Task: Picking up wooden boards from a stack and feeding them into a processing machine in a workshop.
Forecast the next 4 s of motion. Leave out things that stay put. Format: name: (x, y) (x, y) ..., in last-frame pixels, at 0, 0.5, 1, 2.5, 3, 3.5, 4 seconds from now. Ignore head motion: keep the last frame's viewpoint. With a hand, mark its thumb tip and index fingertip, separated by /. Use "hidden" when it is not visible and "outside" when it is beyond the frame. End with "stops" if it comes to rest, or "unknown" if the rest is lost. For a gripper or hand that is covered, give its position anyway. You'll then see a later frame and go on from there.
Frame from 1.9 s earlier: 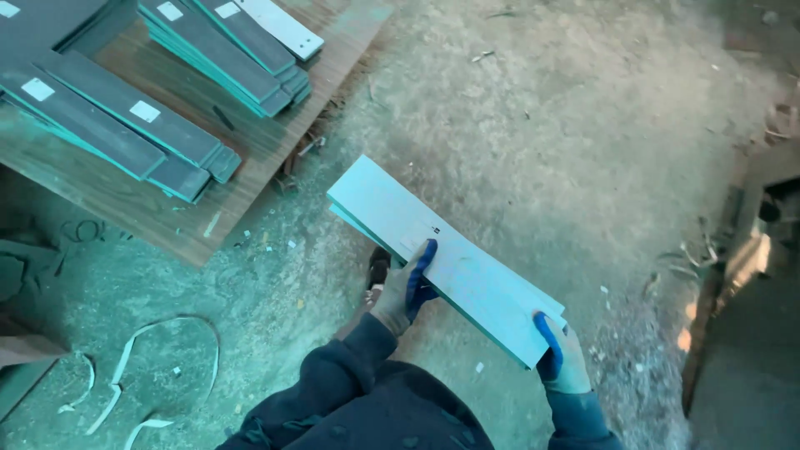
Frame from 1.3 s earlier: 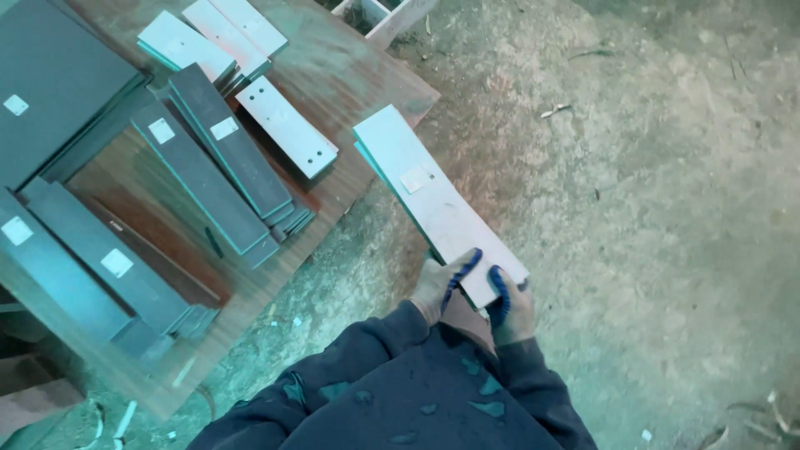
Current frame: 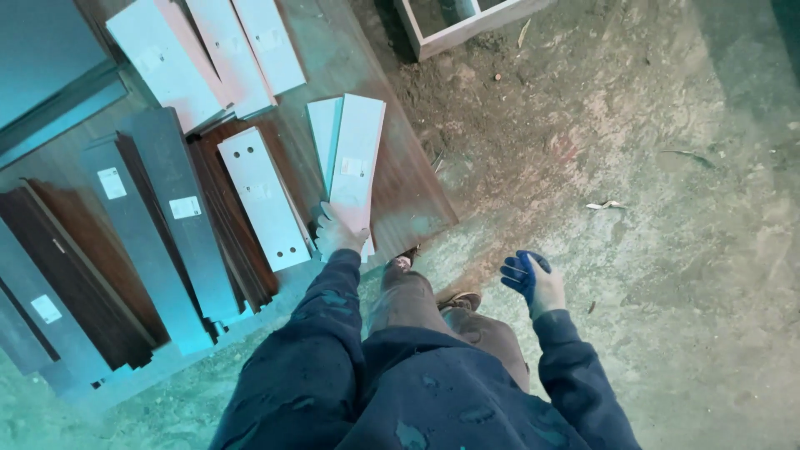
long white board with label: (355, 172) (396, 195) outside outside outside outside outside
left hand: (369, 232)/(320, 201) (409, 245)/(358, 213) outside outside outside outside outside
right hand: (524, 252)/(519, 251) (574, 273)/(566, 273) outside outside outside outside outside

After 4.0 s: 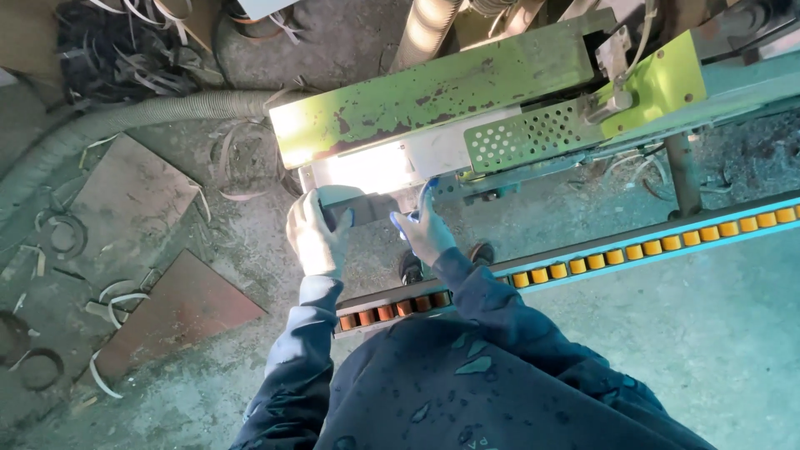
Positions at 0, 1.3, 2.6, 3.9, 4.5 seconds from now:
long white board with label: (419, 156) (514, 148) hidden hidden hidden
left hand: (346, 215)/(313, 189) (451, 194)/(422, 173) outside outside outside
right hand: (388, 214)/(422, 185) (526, 241)/(560, 223) outside outside outside

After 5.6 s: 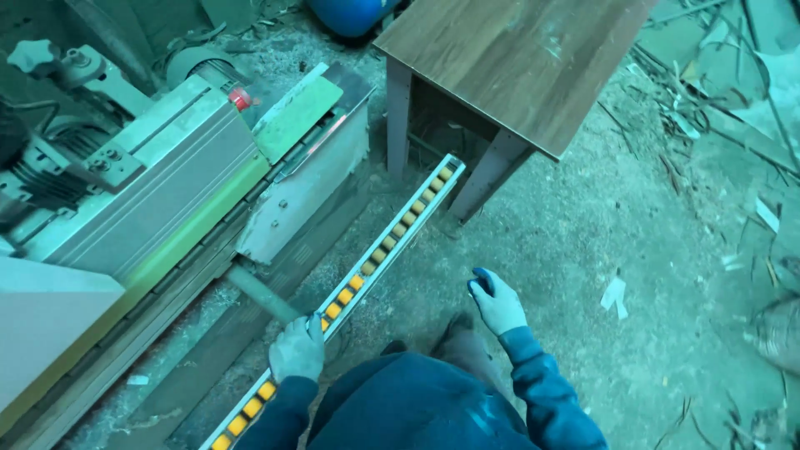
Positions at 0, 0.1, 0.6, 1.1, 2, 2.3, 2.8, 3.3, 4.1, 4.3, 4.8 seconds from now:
left hand: (315, 316)/(309, 328) (330, 293)/(325, 308) (348, 267)/(345, 290) (395, 225)/(385, 249) (343, 269)/(340, 289) (340, 270)/(338, 288) (338, 270)/(338, 288) (342, 271)/(342, 288) (340, 272)/(338, 289) stops
right hand: (471, 281)/(476, 269) (460, 245)/(464, 231) (423, 193)/(424, 188) (419, 183)/(437, 185) (418, 181)/(429, 184) (419, 181)/(429, 184) (413, 155)/(426, 167) (415, 169)/(423, 176) stops

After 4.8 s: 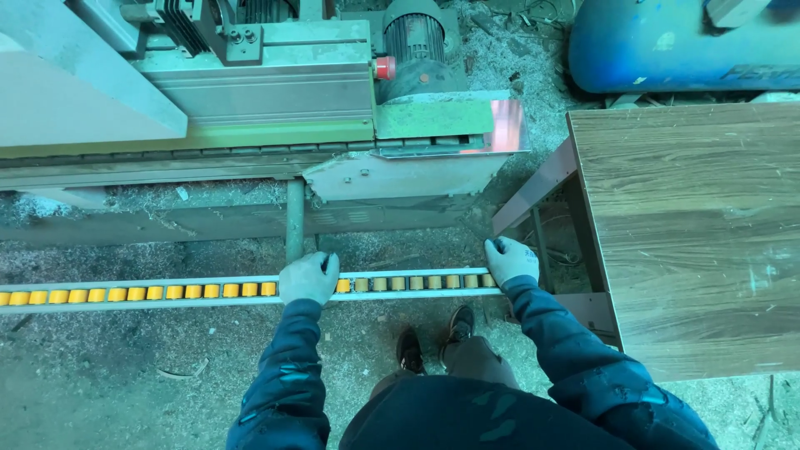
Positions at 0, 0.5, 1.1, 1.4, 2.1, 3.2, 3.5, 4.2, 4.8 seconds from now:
long white board with label: hidden hidden hidden hidden (449, 111) (501, 80) (569, 129) outside outside
left hand: (336, 257)/(328, 264) (336, 256)/(327, 263) (336, 255)/(327, 264) (335, 255)/(326, 267) (332, 253)/(324, 265) (372, 310)/(346, 295) (362, 433)/(348, 428) outside outside
right hand: (486, 242)/(488, 255) (487, 243)/(490, 255) (487, 242)/(489, 256) (488, 242)/(491, 256) (486, 240)/(487, 252) (516, 123)/(551, 92) (547, 168)/(554, 193) outside outside

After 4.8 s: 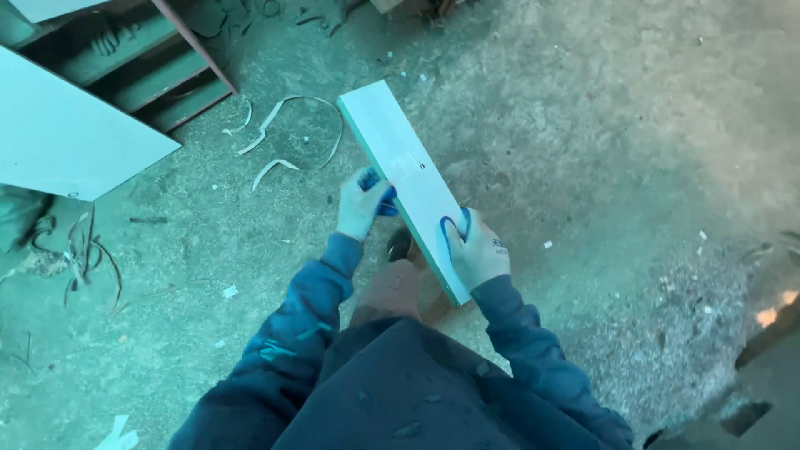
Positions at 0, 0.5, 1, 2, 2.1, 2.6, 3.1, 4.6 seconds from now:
long white board with label: (410, 188) (535, 40) outside outside outside outside outside outside
left hand: (393, 180)/(388, 180) (397, 55)/(394, 47) outside outside outside outside outside outside
right hand: (446, 223)/(458, 220) (554, 61)/(558, 76) outside outside outside outside outside outside

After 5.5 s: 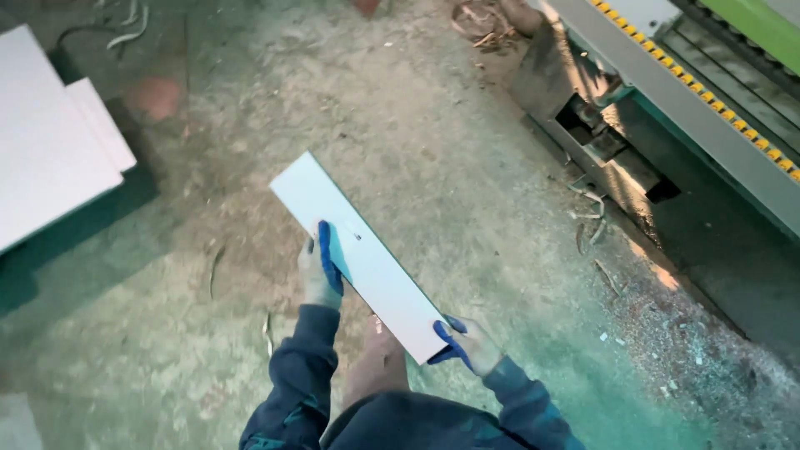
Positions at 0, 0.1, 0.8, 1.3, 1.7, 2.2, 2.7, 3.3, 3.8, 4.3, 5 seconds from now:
long white board with label: (362, 256) (383, 232) (474, 18) outside outside outside outside outside hidden hidden hidden
left hand: (323, 226)/(330, 228) (341, 189)/(345, 197) outside outside outside outside outside outside outside (563, 22)/(588, 12) (699, 139)/(723, 137)
right hand: (436, 323)/(424, 322) (460, 265)/(450, 274) (556, 20)/(559, 27) outside outside outside outside outside outside/(570, 10) (467, 43)/(468, 62) (575, 102)/(569, 116)

